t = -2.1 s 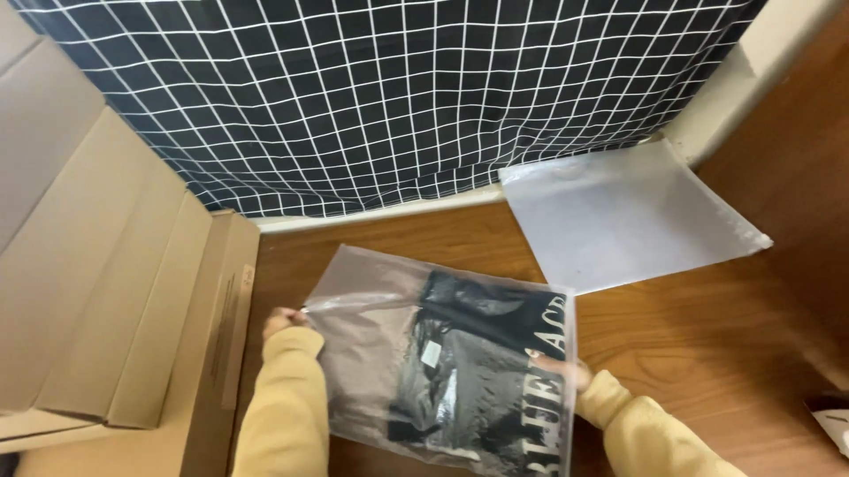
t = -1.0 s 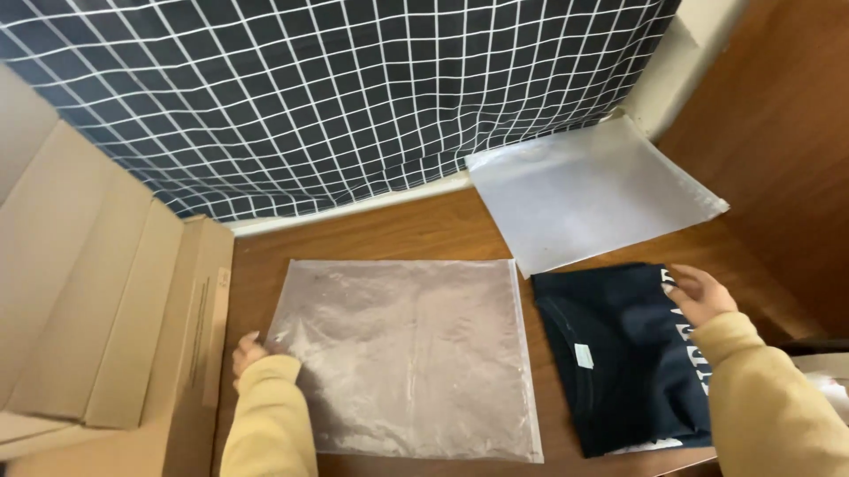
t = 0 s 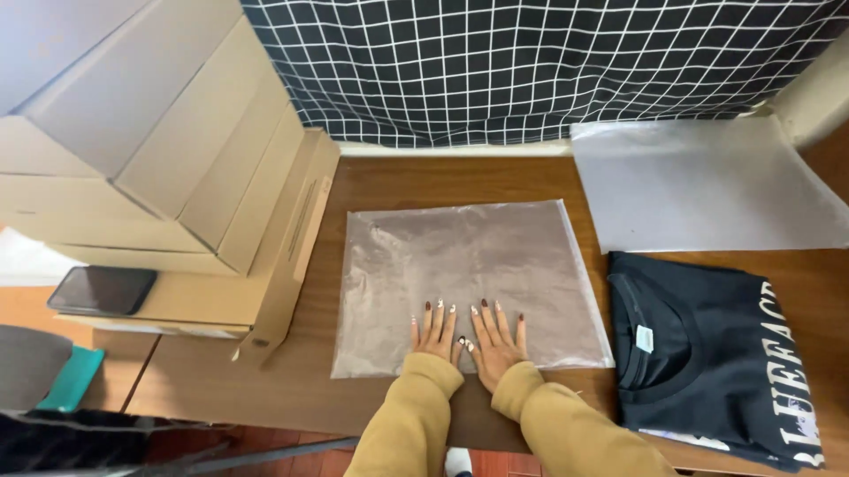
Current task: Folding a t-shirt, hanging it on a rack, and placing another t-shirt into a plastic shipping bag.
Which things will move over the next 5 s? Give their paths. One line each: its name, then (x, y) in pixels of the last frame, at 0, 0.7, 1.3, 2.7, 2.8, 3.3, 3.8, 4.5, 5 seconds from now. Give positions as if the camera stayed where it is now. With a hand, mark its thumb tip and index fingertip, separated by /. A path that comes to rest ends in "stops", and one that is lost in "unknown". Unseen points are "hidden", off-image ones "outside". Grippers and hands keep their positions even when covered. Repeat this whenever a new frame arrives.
left hand: (459, 342)/(451, 310) (401, 367)/(367, 332) (396, 310)/(380, 288) (399, 257)/(372, 239) (417, 249)/(399, 227) (439, 240)/(431, 216) (393, 234)/(367, 215) (348, 258)/(340, 248) (342, 295)/(340, 296)
right hand: (473, 346)/(474, 311) (528, 326)/(561, 299) (512, 303)/(523, 272) (528, 244)/(546, 222) (511, 239)/(520, 217) (488, 234)/(497, 210) (516, 225)/(551, 210) (590, 211)/(590, 212) (579, 277)/(582, 282)

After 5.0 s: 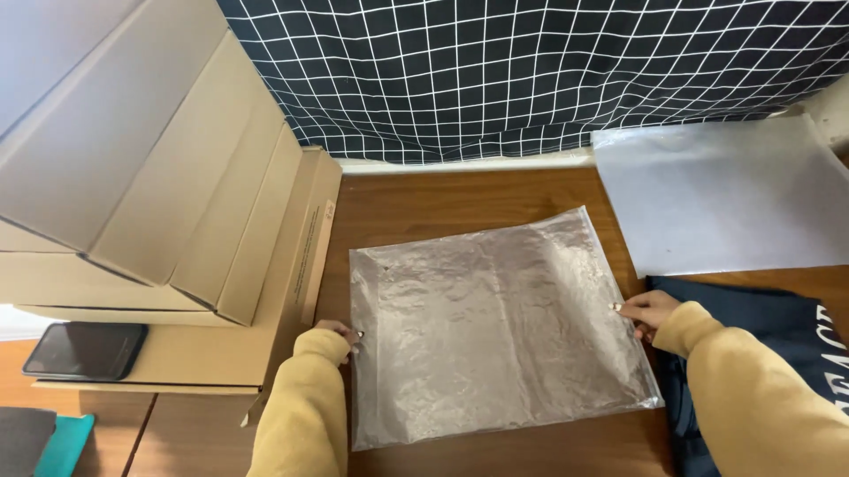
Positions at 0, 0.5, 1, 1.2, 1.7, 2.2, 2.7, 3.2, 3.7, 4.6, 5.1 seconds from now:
clear plastic zip bag: (494, 329) (481, 312) (569, 252) (642, 249) (723, 220) (717, 213) (744, 195) (738, 200) stops
left hand: (357, 338)/(355, 340) (348, 316)/(345, 308) (423, 239)/(421, 241) (487, 217)/(487, 217) (591, 219)/(593, 202) (610, 205)/(608, 207) (665, 193)/(645, 177) (704, 239)/(677, 203) (707, 234)/(678, 202) (666, 193)/(635, 171) (675, 193)/(648, 165)
right hand: (618, 310)/(619, 313) (618, 293)/(618, 290) (743, 245)/(735, 246) (832, 235)/(811, 235) outside outside (727, 215)/(727, 192) (714, 249)/(707, 219) (814, 221)/(833, 206) (626, 170)/(618, 148) (772, 150)/(778, 133)

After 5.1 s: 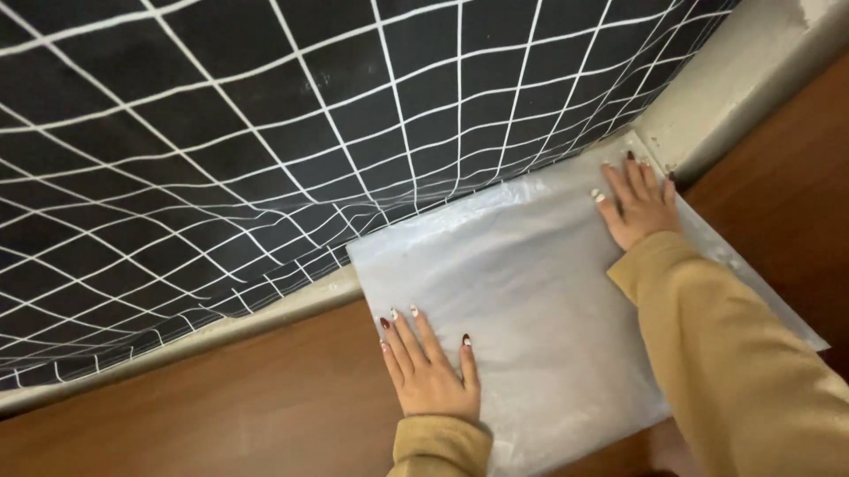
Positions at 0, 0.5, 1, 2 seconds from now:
left hand: (466, 341)/(414, 309) (453, 345)/(414, 309) (492, 371)/(456, 320) outside
right hand: (596, 199)/(601, 166) (499, 333)/(493, 280) (660, 306)/(659, 260) (542, 428)/(539, 363)

